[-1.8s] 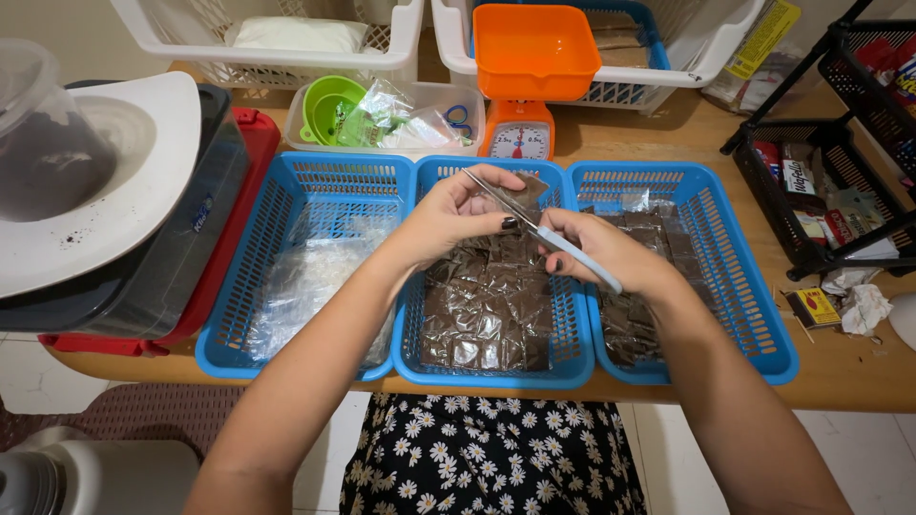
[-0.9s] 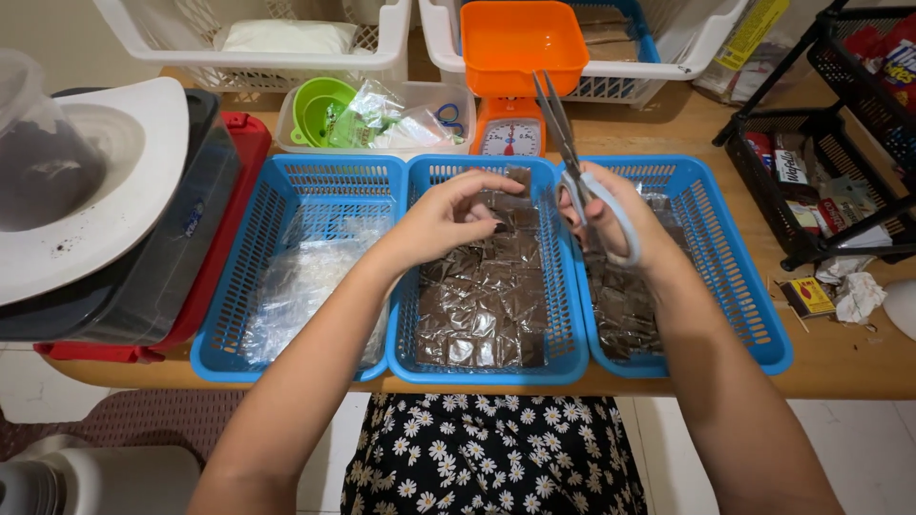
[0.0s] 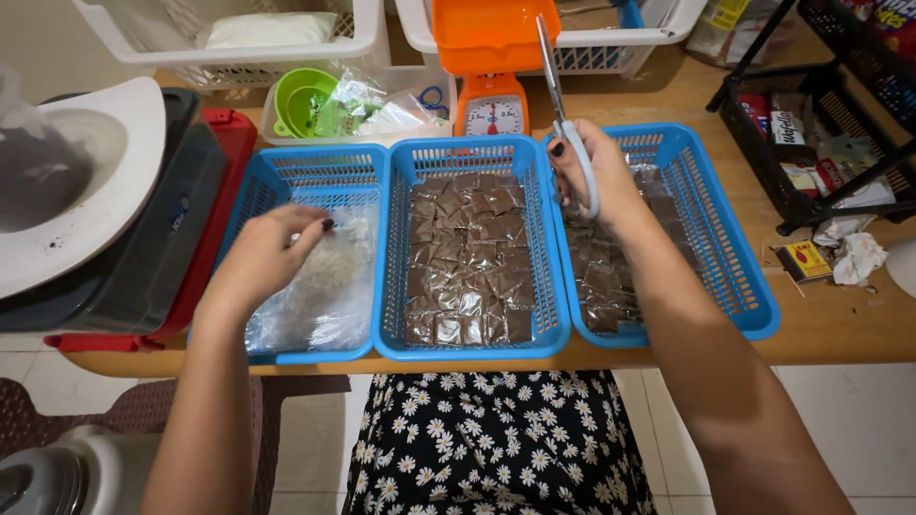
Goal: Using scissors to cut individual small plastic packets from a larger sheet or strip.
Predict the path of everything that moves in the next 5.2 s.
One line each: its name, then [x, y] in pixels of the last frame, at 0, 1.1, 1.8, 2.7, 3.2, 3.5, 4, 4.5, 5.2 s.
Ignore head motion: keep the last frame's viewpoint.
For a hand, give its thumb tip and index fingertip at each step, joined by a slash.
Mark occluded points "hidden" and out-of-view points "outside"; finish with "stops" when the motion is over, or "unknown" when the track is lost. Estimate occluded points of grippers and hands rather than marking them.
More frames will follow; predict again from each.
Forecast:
grey-handled scissors: [564, 126] [565, 126] [578, 122] [576, 125] [625, 103] [693, 161] [633, 224] [613, 141] [477, 198]
strip of brown plastic packets: hidden hidden hidden hidden hidden hidden hidden [564, 206] [462, 248]
left hand: [325, 225]/[330, 233] [569, 20]/[579, 22] [473, 99]/[486, 92] [455, 129]/[469, 122] unknown
right hand: [549, 141]/[551, 153] [552, 134]/[557, 149] [565, 148]/[568, 154] [570, 146]/[562, 156] [612, 117]/[613, 132] [661, 187]/[694, 182] [632, 233]/[651, 235] [589, 195]/[587, 167] [469, 249]/[471, 216]

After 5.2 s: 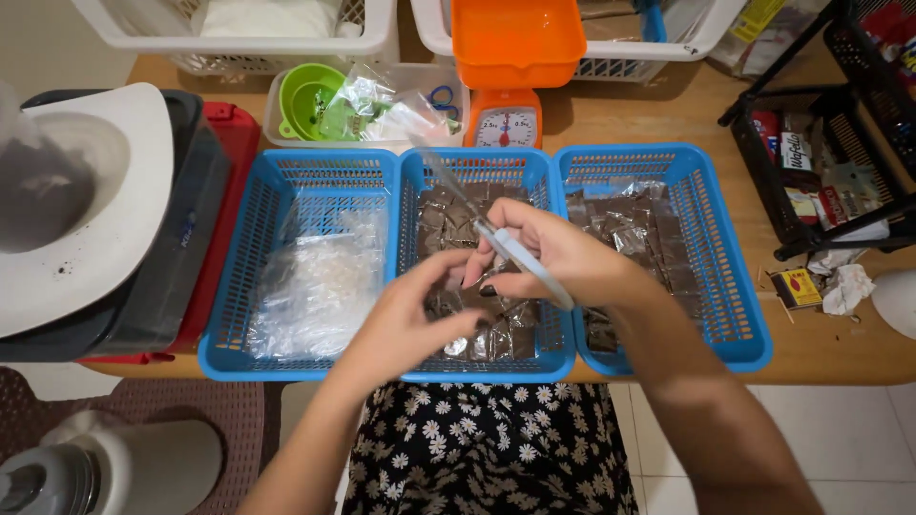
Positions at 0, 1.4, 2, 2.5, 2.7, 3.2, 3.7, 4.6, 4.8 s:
grey-handled scissors: [497, 237] [574, 188] [575, 289] [564, 284] [561, 282] stops
strip of brown plastic packets: [479, 286] [506, 247] [488, 231] [489, 244] [489, 244] [491, 244] stops
left hand: [474, 313]/[468, 267] [493, 263]/[502, 238] [481, 248]/[485, 215] [484, 254]/[490, 219] [483, 255]/[490, 221] [486, 257]/[492, 222] [490, 260]/[495, 223] stops
right hand: [487, 288]/[490, 254] [535, 229]/[554, 201] [582, 320]/[585, 308] [566, 313]/[578, 316] [564, 313]/[578, 316] [560, 308]/[578, 315] [561, 312]/[579, 312] [564, 307]/[569, 314] [565, 315]/[571, 316]

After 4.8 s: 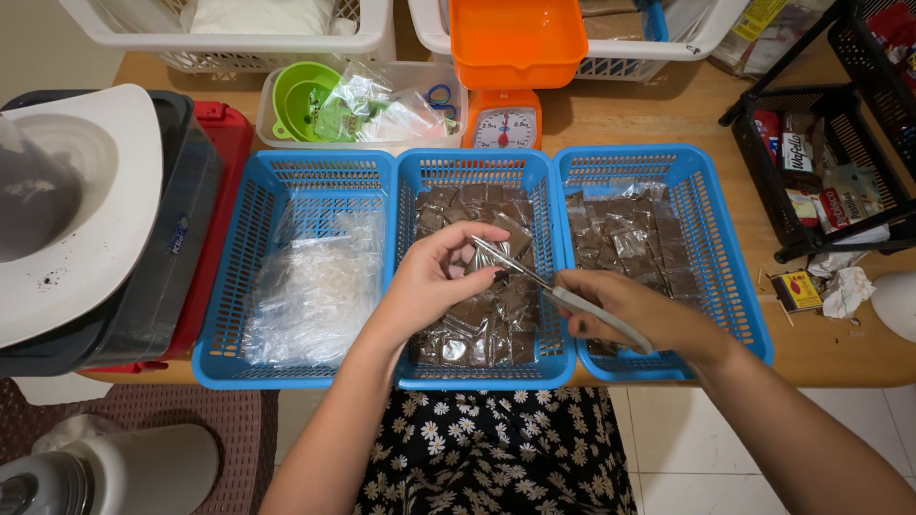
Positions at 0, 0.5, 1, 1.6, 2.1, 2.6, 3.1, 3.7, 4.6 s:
left hand: [491, 273]/[496, 236] [485, 271]/[490, 234] [486, 273]/[490, 236] [494, 278]/[501, 239] [502, 283]/[509, 243] [502, 287]/[506, 248] [498, 285]/[499, 249] [504, 289]/[504, 248] [505, 292]/[505, 250]
right hand: [564, 327]/[569, 325] [568, 333]/[577, 328] [563, 327]/[577, 327] [566, 327]/[571, 329] [566, 328]/[565, 325] [565, 331]/[565, 328] [562, 336]/[564, 329] [557, 336]/[555, 329] [553, 329]/[527, 312]

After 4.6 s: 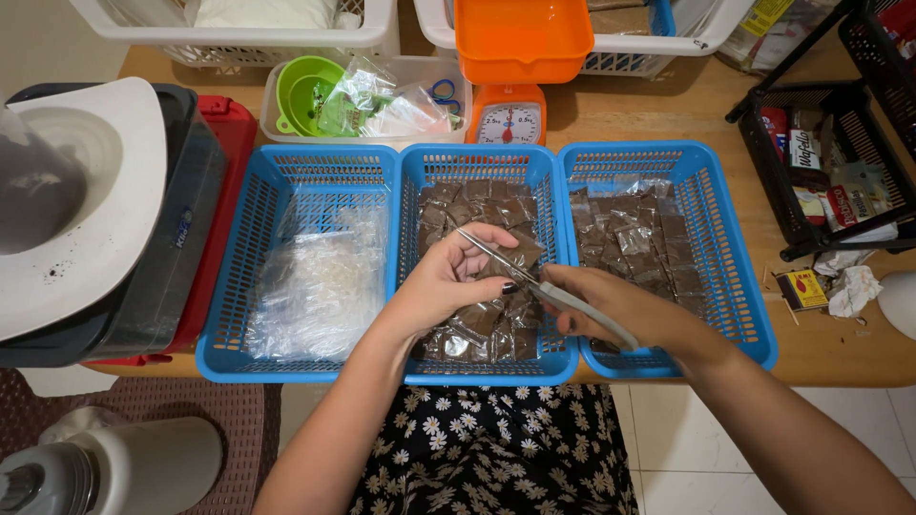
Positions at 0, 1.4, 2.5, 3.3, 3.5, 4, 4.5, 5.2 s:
grey-handled scissors: [541, 286] [550, 288] [543, 282] [590, 222] [588, 219] [558, 234] [560, 235] [571, 233]
left hand: [508, 287]/[508, 245] [501, 273]/[501, 226] [504, 280]/[506, 231] [496, 275]/[501, 224] [494, 270]/[506, 224] [498, 276]/[500, 208] [499, 265]/[497, 223] [490, 262]/[495, 254]
right hand: [556, 324]/[529, 308] [566, 327]/[545, 312] [549, 320]/[554, 318] [589, 267]/[571, 266] [560, 261]/[567, 253] [524, 279]/[534, 257] [524, 267]/[534, 247] [531, 264]/[543, 244]

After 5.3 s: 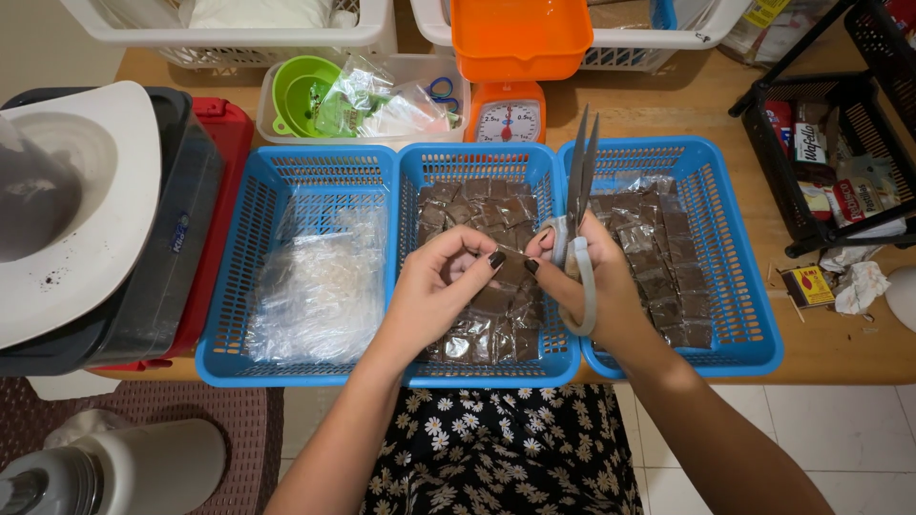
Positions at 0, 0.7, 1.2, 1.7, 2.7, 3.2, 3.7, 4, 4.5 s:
grey-handled scissors: [572, 232] [588, 202] [579, 217] [585, 300] [574, 294] stops
strip of brown plastic packets: [501, 276] [516, 253] [503, 266] [497, 251] [496, 260] stops
left hand: [489, 264]/[495, 258] [498, 279]/[497, 233] [500, 277]/[506, 247] [487, 262]/[493, 229] [490, 273]/[498, 235] stops
right hand: [532, 265]/[544, 245] [535, 235]/[548, 228] [554, 246]/[564, 237] [595, 328]/[603, 327] [578, 321]/[593, 326] [578, 327]/[568, 317] [580, 325]/[568, 320] [579, 329]/[573, 321] [580, 332]/[582, 322]

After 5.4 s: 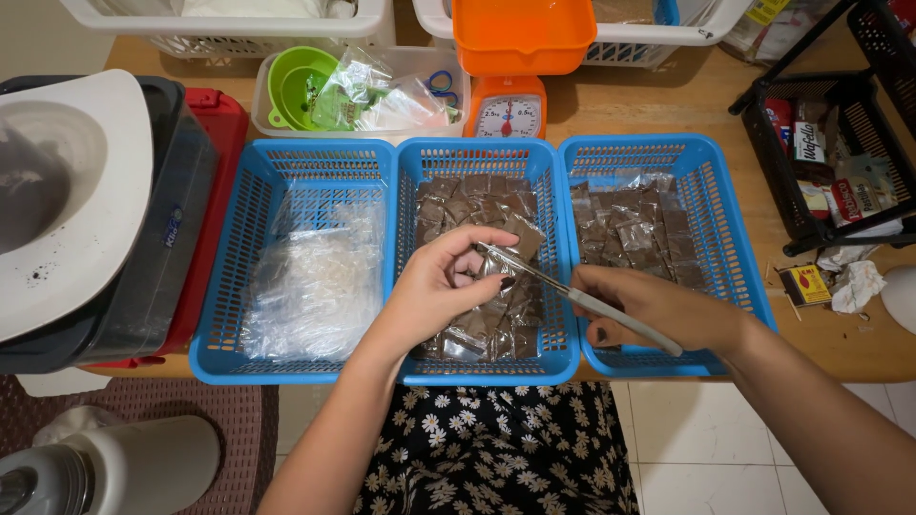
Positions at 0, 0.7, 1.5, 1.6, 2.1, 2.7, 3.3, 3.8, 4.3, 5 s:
left hand: [496, 279]/[505, 240] [497, 278]/[509, 246] [505, 291]/[516, 249] [505, 291]/[516, 250] [503, 289]/[514, 245] [506, 291]/[518, 247] [504, 289]/[516, 245] [503, 289]/[515, 244] [505, 295]/[518, 249] [514, 298]/[525, 250]
right hand: [578, 328]/[570, 319] [585, 324]/[582, 325] [581, 325]/[581, 332] [581, 326]/[582, 332] [585, 325]/[583, 333] [579, 323]/[587, 330] [586, 323]/[584, 331] [584, 319]/[593, 331] [576, 326]/[573, 332] [579, 332]/[580, 334]

